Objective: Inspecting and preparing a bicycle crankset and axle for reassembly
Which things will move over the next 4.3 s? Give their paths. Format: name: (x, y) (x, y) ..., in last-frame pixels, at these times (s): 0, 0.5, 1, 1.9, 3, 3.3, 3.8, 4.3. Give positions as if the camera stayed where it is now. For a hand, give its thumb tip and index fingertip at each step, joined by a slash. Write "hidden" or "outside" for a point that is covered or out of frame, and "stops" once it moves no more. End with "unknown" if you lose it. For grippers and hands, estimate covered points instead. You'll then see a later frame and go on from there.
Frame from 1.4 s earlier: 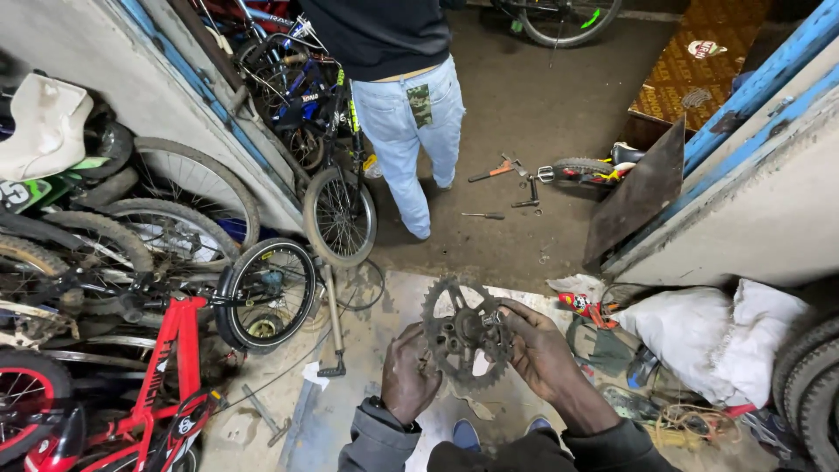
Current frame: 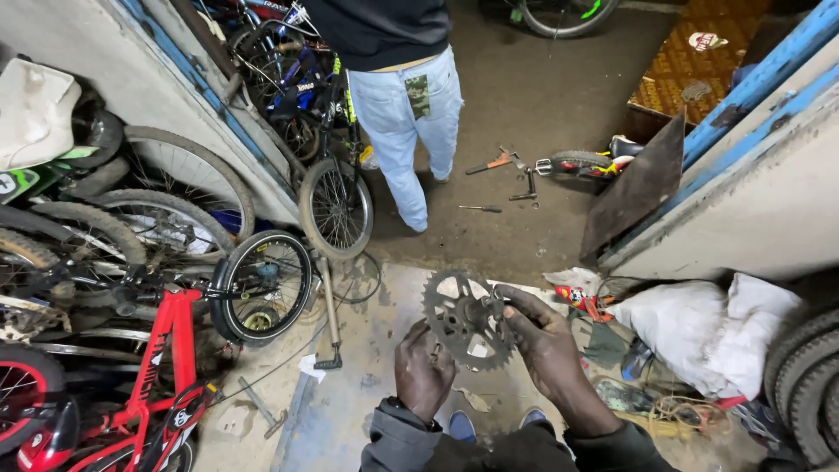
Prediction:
metal bicycle crankset with chainring and axle: (469, 320) (469, 319) (476, 323) (496, 314) (468, 286) (466, 290) stops
left hand: (442, 346)/(433, 337) (439, 354)/(439, 363) (458, 344)/(455, 335) (484, 351)/(489, 350) (469, 315)/(469, 346) (467, 319)/(473, 343) stops
right hand: (506, 312)/(502, 292) (509, 318)/(507, 294) (495, 306)/(488, 301) (514, 294)/(497, 295) (510, 302)/(502, 291) (514, 301)/(503, 293) (508, 308)/(496, 297) (508, 310)/(500, 299)

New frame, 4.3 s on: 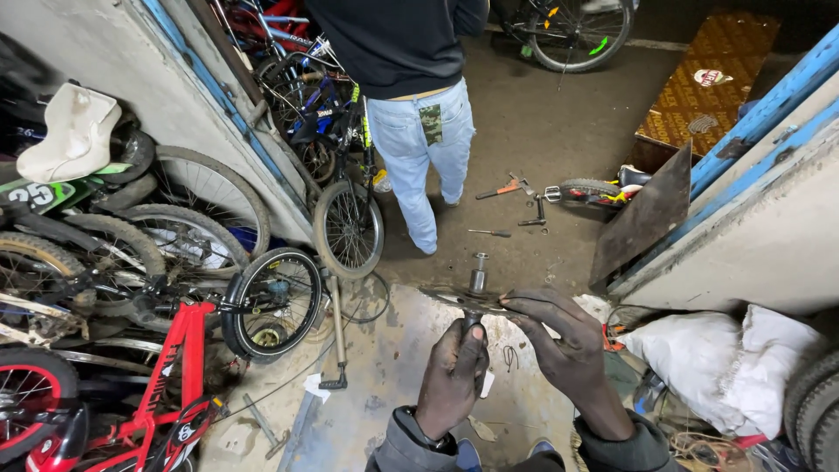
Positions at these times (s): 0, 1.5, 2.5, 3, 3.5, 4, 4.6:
metal bicycle crankset with chainring and axle: (475, 300) (489, 304) (487, 312) (497, 316) (531, 323) (572, 318) (624, 261)
left hand: (477, 332)/(479, 355) (492, 337)/(494, 332) (481, 340)/(492, 341) (488, 341)/(510, 344) (521, 346)/(541, 361) (571, 336)/(579, 353) (626, 271)/(628, 293)
right hand: (515, 316)/(507, 306) (499, 324)/(495, 329) (486, 344)/(495, 315) (493, 346)/(497, 329) (530, 346)/(527, 338) (573, 333)/(561, 329) (630, 282)/(615, 283)

